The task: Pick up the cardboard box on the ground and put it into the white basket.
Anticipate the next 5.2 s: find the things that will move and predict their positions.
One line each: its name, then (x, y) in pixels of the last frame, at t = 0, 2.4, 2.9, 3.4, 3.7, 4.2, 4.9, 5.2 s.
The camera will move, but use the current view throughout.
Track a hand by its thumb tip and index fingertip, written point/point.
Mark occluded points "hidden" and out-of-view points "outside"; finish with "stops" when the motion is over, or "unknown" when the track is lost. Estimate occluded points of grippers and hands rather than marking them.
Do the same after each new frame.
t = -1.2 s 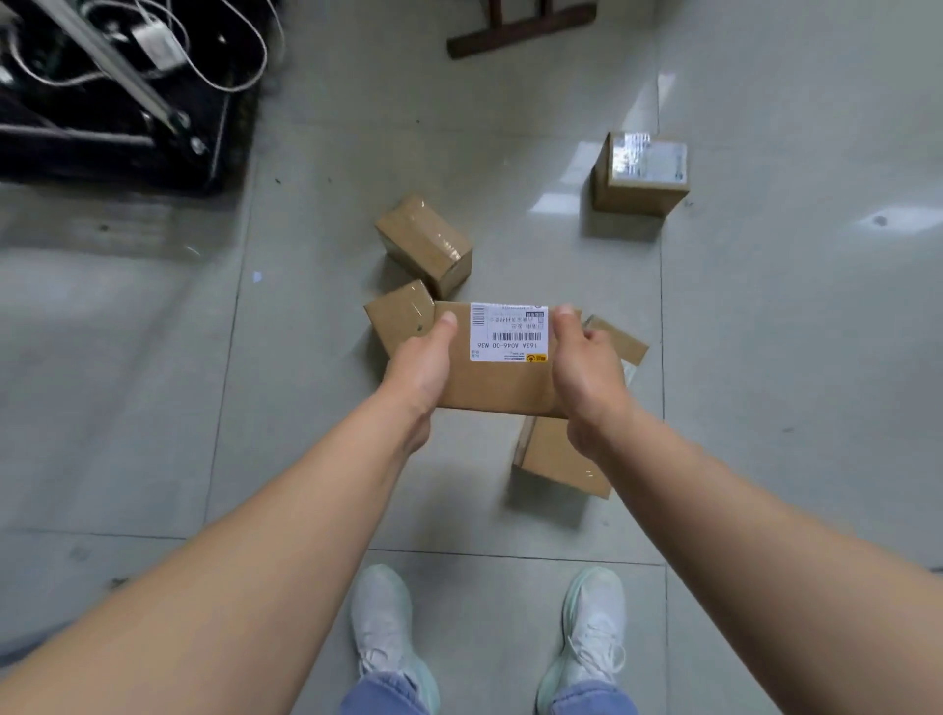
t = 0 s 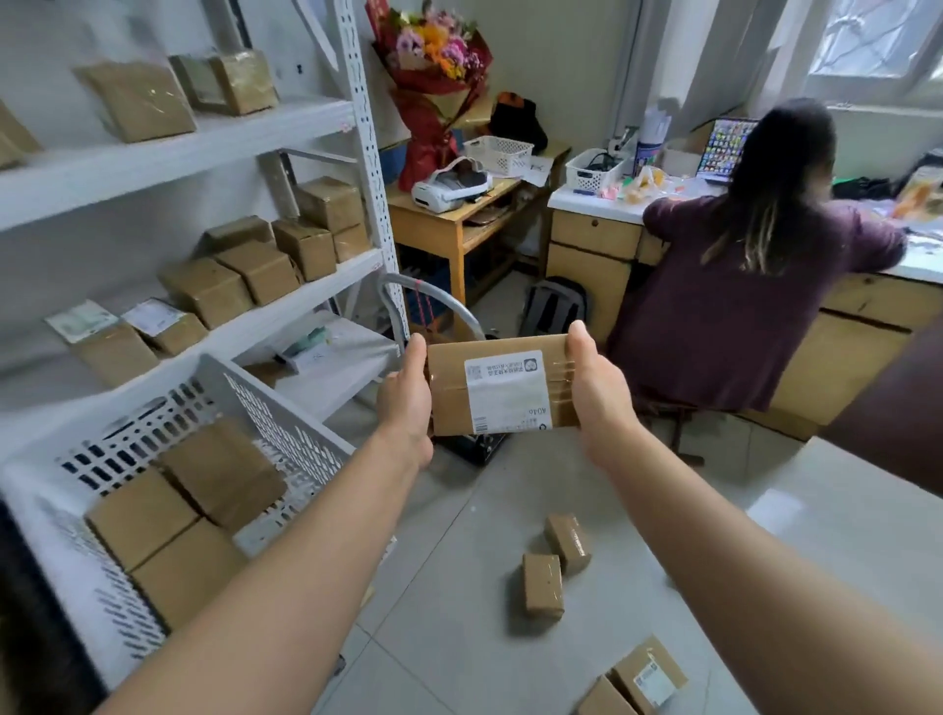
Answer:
small cardboard box with white label: (501, 385) hidden (243, 503) (245, 515) (256, 521) stops

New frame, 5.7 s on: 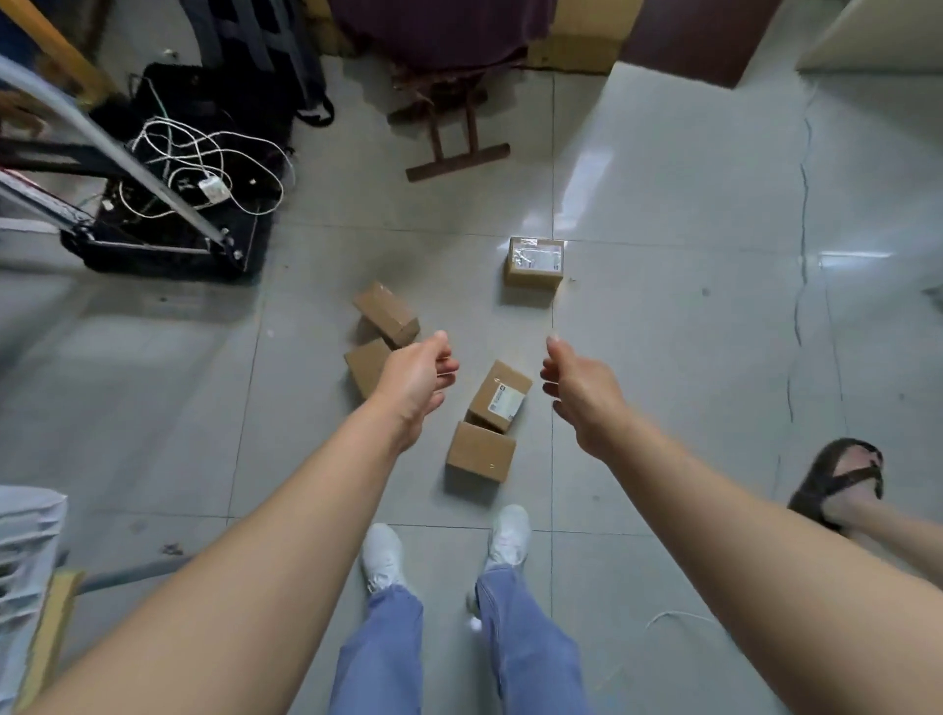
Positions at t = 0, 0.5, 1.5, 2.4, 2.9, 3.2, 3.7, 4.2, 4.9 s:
plain taped cardboard box: (480, 451) (480, 451) (463, 345) hidden hidden hidden outside outside outside
left hand: (445, 337)/(456, 354) (463, 402)/(466, 414) (409, 304)/(424, 327) unknown
right hand: (547, 340)/(535, 368) (522, 410)/(517, 429) (520, 307)/(513, 332) unknown

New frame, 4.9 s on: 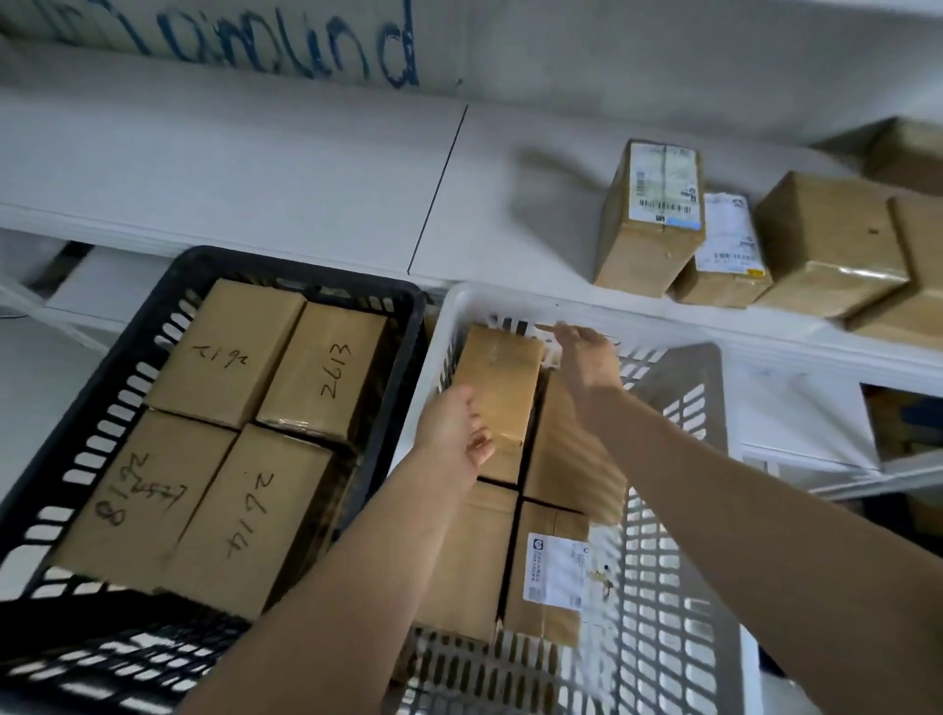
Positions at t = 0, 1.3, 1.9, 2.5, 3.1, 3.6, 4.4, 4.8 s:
cardboard box with dark spot and large label: outside outside outside outside outside outside outside (695, 668)

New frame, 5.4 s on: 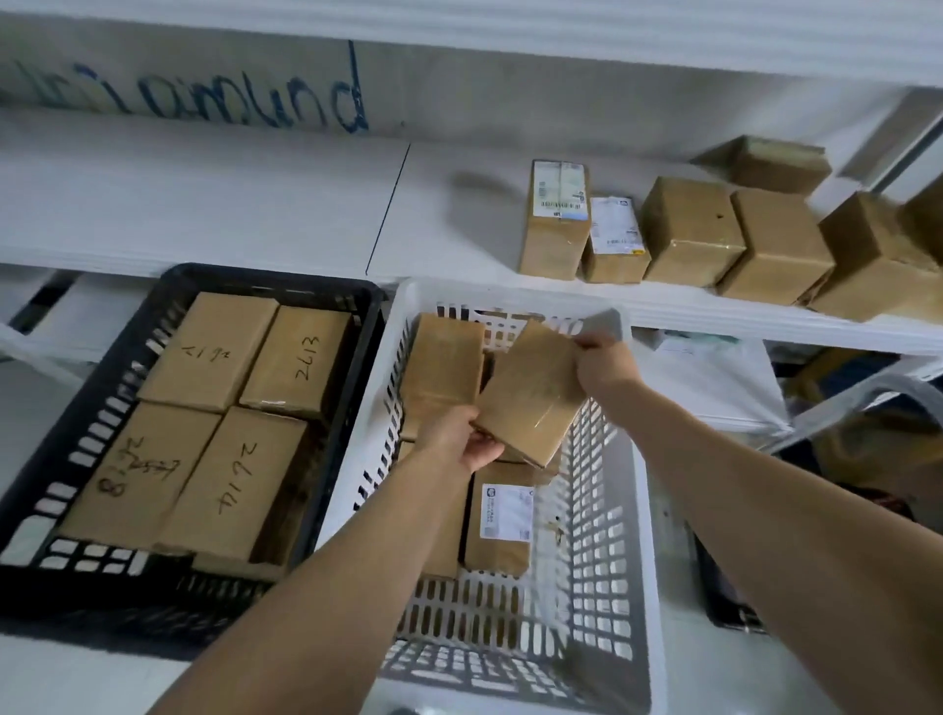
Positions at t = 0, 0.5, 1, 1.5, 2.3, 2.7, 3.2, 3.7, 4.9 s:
cardboard box with dark spot and large label: (530, 392) (517, 366) (514, 363) (509, 373) stops
left hand: (486, 420)/(491, 422) (488, 396)/(496, 402) (488, 388)/(490, 398) (512, 286)/(523, 303) outside outside outside outside outside
right hand: (586, 356)/(568, 337) (546, 342)/(532, 318) (541, 332)/(541, 317) (613, 261)/(595, 277) unknown

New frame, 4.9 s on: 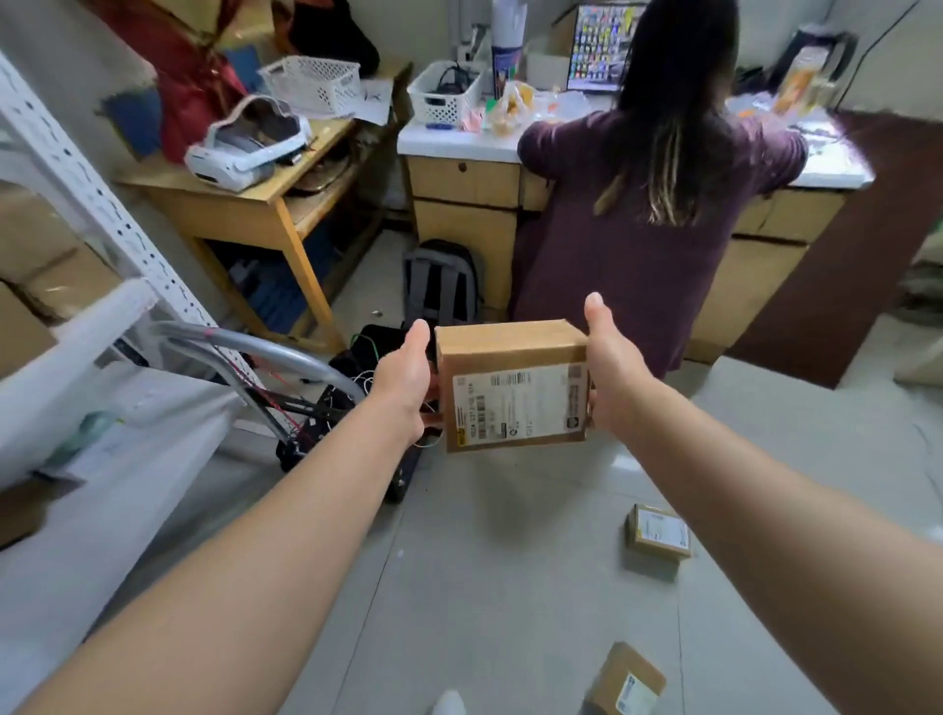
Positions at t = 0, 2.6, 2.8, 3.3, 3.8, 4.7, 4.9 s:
cardboard box with shiny tape strip: (513, 383) outside stops
left hand: (421, 323)/(444, 352) outside outside outside (619, 617)/(637, 612) (652, 653)/(651, 668) (617, 653)/(619, 669)
right hand: (590, 295)/(563, 342) outside outside outside (856, 603)/(793, 638) (740, 596)/(733, 623) (680, 597)/(686, 623)

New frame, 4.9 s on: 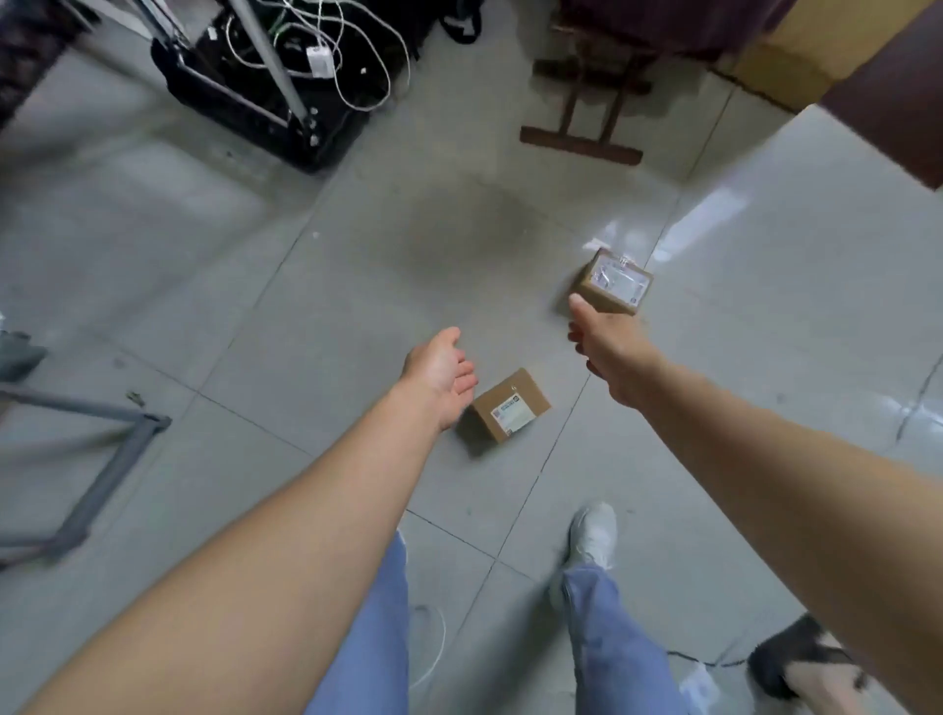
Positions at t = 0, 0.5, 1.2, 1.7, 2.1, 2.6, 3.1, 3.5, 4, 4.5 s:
cardboard box with pale green label: (510, 405) (514, 410) (490, 335) (77, 65) hidden hidden outside outside outside outside
left hand: (461, 332)/(466, 358) (480, 399)/(482, 408) (431, 317)/(446, 326) outside unknown
right hand: (570, 294)/(565, 328) (532, 362)/(536, 377) (520, 282)/(505, 316) outside unknown

